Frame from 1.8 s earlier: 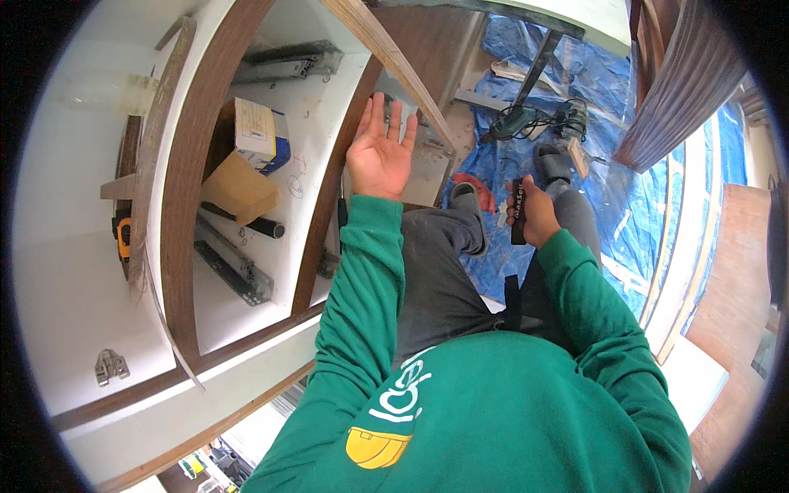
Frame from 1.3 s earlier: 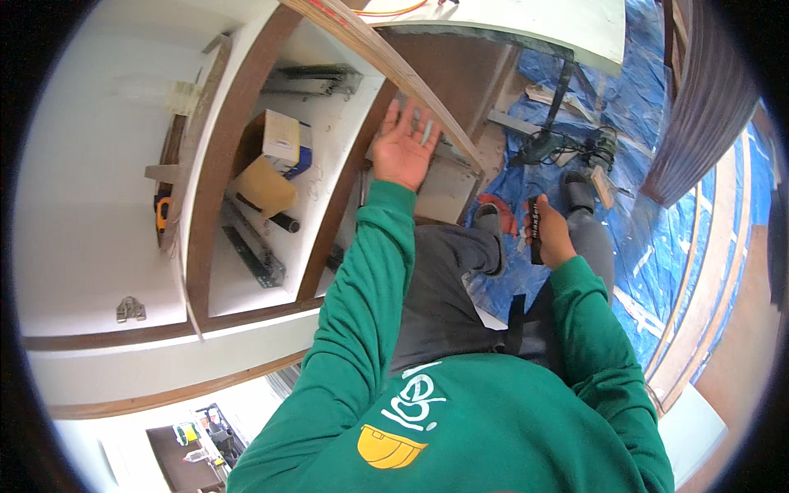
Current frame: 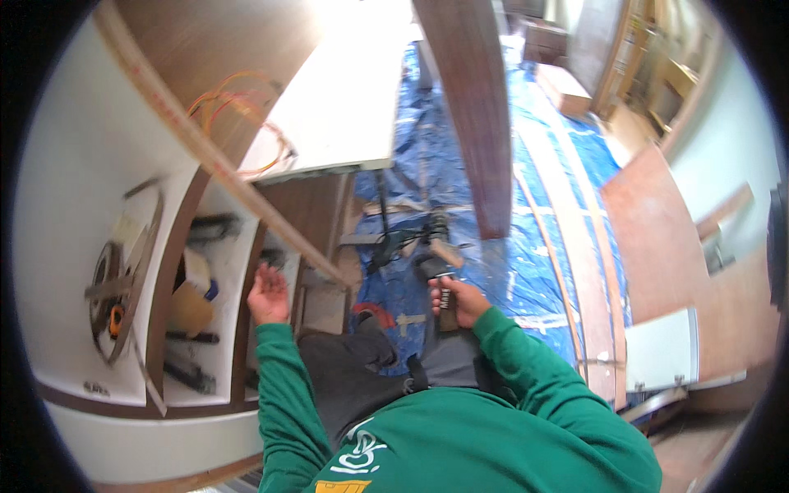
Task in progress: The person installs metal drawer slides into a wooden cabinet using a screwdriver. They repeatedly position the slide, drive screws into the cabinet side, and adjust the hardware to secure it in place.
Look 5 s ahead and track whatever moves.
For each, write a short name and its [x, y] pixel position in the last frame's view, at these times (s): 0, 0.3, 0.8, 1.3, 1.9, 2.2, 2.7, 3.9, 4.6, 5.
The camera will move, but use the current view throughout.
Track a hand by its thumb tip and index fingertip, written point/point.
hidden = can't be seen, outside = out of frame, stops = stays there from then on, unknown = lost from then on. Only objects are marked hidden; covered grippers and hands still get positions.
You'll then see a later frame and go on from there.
black MaxSell sanding block: [446, 306] [443, 304] [445, 302] [448, 302] [456, 301] [458, 298] [458, 294] [457, 297] [458, 283] [457, 284]
left hand: [254, 276]/[260, 267] [252, 266]/[258, 263] [251, 268]/[257, 266] [253, 282]/[259, 278] [263, 305]/[262, 291] [265, 303]/[261, 290] [275, 337]/[273, 327] [282, 384]/[258, 363] [334, 383]/[311, 371] [359, 369]/[360, 364]
right hand: [445, 279]/[433, 284] [440, 278]/[432, 285] [442, 277]/[434, 284] [446, 277]/[438, 282] [454, 273]/[442, 279] [456, 270]/[442, 277] [455, 268]/[441, 275] [451, 272]/[440, 278] [448, 282]/[447, 277] [446, 280]/[449, 276]

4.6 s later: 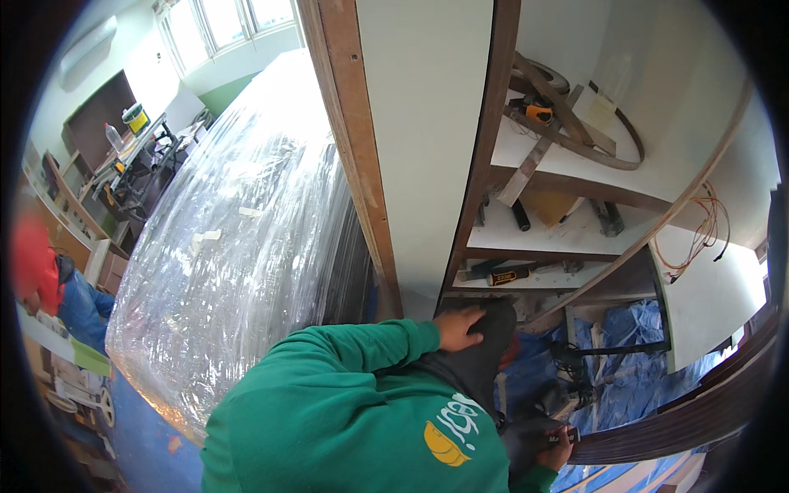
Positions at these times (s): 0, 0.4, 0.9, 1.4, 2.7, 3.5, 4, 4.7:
black MaxSell sanding block: [561, 438] [559, 437] [557, 438] [557, 437] [552, 436] [541, 281] [533, 271] [532, 267]
left hand: [478, 342]/[482, 315] [506, 372]/[504, 369] [541, 292]/[541, 280] [566, 273]/[568, 264] [567, 276]/[572, 263] [518, 270]/[519, 271] [514, 268]/[511, 267] [531, 258]/[525, 262]
right hand: [563, 430]/[566, 427] [564, 427]/[566, 429] [560, 431]/[567, 428] [561, 430]/[565, 429] [570, 427]/[564, 422] [557, 279]/[544, 263] [556, 267]/[539, 262] [553, 263]/[535, 258]

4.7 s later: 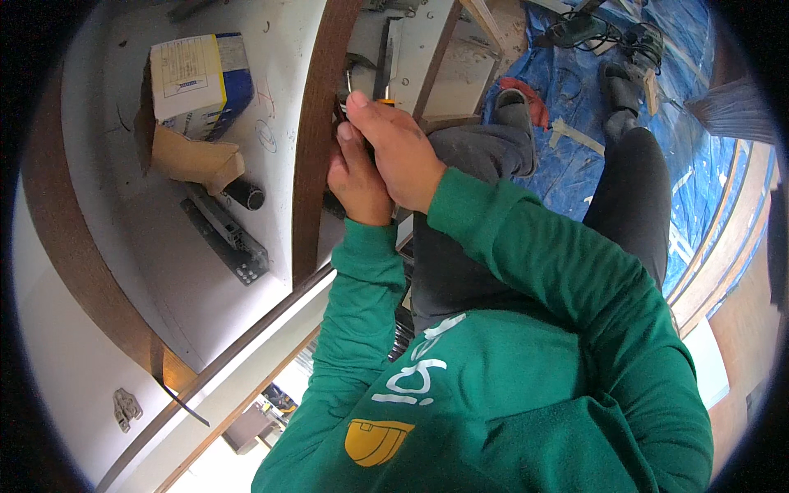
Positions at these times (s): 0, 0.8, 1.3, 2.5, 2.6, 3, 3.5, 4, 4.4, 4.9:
black MaxSell sanding block: [360, 128] [355, 121] [356, 106] [355, 107] [356, 100] [355, 104] [357, 93] [360, 92] [357, 89] [358, 84]
left hand: [342, 126]/[360, 115] [345, 126]/[362, 111] [347, 118]/[370, 116] [341, 118]/[365, 107] [341, 118]/[365, 106] [350, 110]/[369, 110] [345, 108]/[364, 97] [358, 97]/[369, 97] [359, 103]/[374, 101] [363, 89]/[372, 85]
right hand: [353, 97]/[336, 131] [354, 93]/[341, 131] [360, 79]/[347, 116] [367, 75]/[345, 120] [367, 74]/[345, 117] [371, 70]/[350, 113] [362, 68]/[346, 99] [375, 58]/[353, 97] [370, 60]/[356, 110] [369, 48]/[354, 90]

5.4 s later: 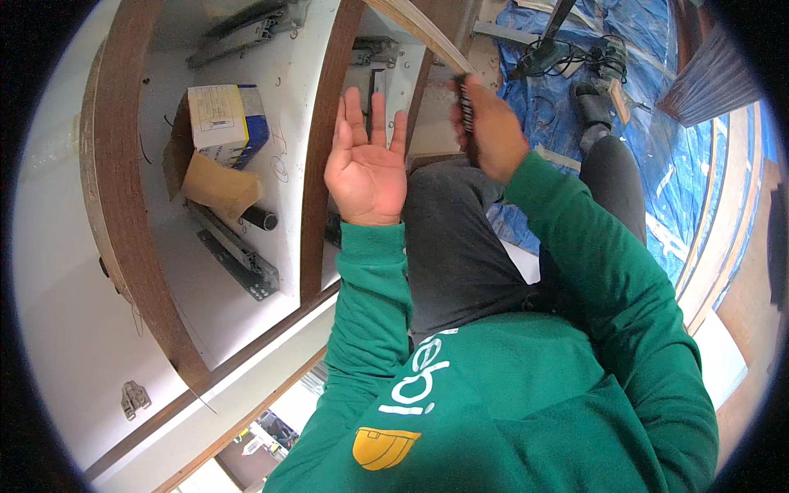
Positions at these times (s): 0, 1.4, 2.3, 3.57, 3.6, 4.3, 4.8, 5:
black MaxSell sanding block: [467, 120] [527, 108] [368, 183] [355, 190] [354, 190] [360, 199] [355, 188] [354, 184]
left hand: [339, 124]/[346, 96] [335, 147]/[327, 118] [349, 213]/[361, 193] [345, 198]/[356, 179] [347, 198]/[356, 179] [349, 189]/[357, 178] [356, 196]/[362, 178] [350, 195]/[360, 181]
right hand: [471, 81]/[448, 92] [528, 68]/[509, 85] [360, 176]/[354, 179] [343, 186]/[356, 189] [342, 186]/[355, 189] [338, 177]/[337, 187] [345, 169]/[344, 195] [337, 177]/[340, 197]

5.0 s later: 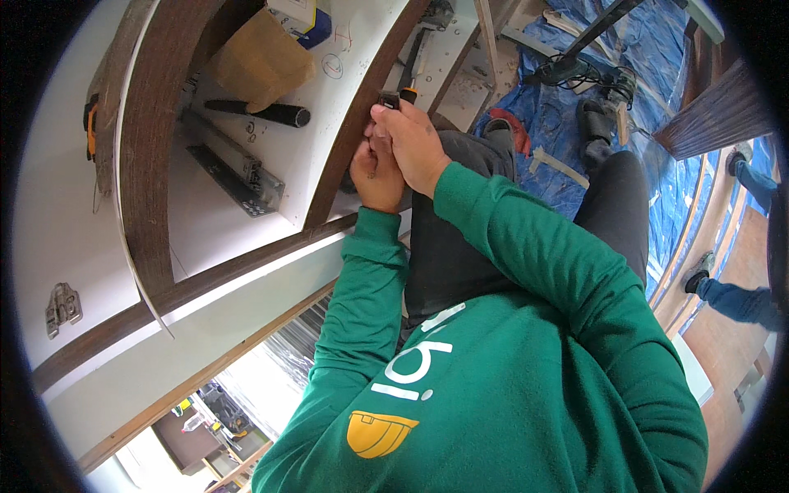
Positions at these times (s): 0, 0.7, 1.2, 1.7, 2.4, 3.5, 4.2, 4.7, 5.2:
left hand: [380, 129]/[388, 121] [375, 124]/[383, 123] [368, 125]/[374, 130] [377, 135]/[369, 120] [371, 119]/[380, 117] [375, 126]/[386, 127] [371, 118]/[387, 124] [377, 122]/[383, 120] [383, 120]/[384, 114]
right hand: [377, 102]/[371, 125] [375, 118]/[371, 118] [376, 124]/[365, 123] [374, 134]/[374, 133] [387, 100]/[367, 105] [399, 87]/[376, 102] [400, 81]/[371, 94] [401, 84]/[377, 97] [400, 78]/[379, 92]

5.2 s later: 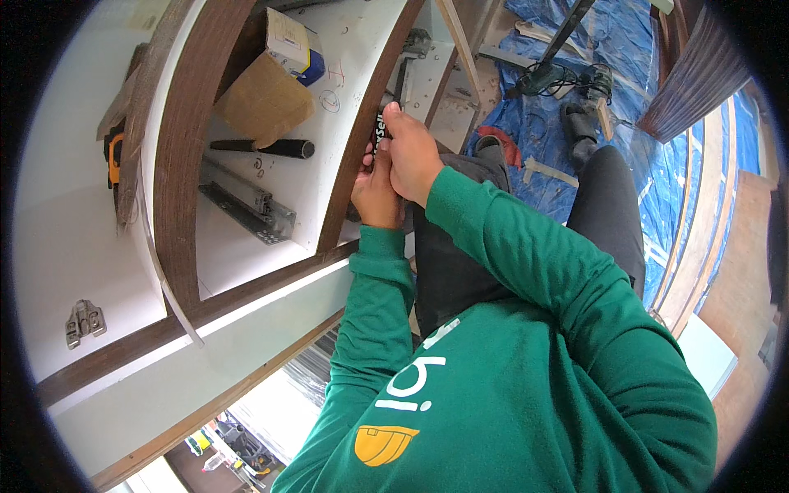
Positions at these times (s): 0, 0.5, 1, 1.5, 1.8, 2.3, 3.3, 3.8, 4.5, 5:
black MaxSell sanding block: [381, 133] [393, 121] [377, 152] [367, 149] [365, 150] [369, 142] [383, 142] [383, 132] [381, 145] [380, 141]
left hand: [379, 147]/[379, 142] [388, 134]/[389, 122] [374, 165]/[374, 157] [385, 170]/[368, 160] [385, 173]/[366, 162] [376, 171]/[365, 154] [372, 158]/[384, 151] [402, 149]/[383, 143] [379, 161]/[366, 149] [370, 156]/[370, 144]
right hand: [389, 106]/[372, 121] [404, 94]/[381, 109] [371, 136]/[357, 141] [370, 142]/[354, 131] [370, 143]/[360, 128] [369, 134]/[356, 126] [381, 121]/[374, 134] [378, 109]/[369, 126] [374, 124]/[372, 134] [379, 136]/[378, 136]

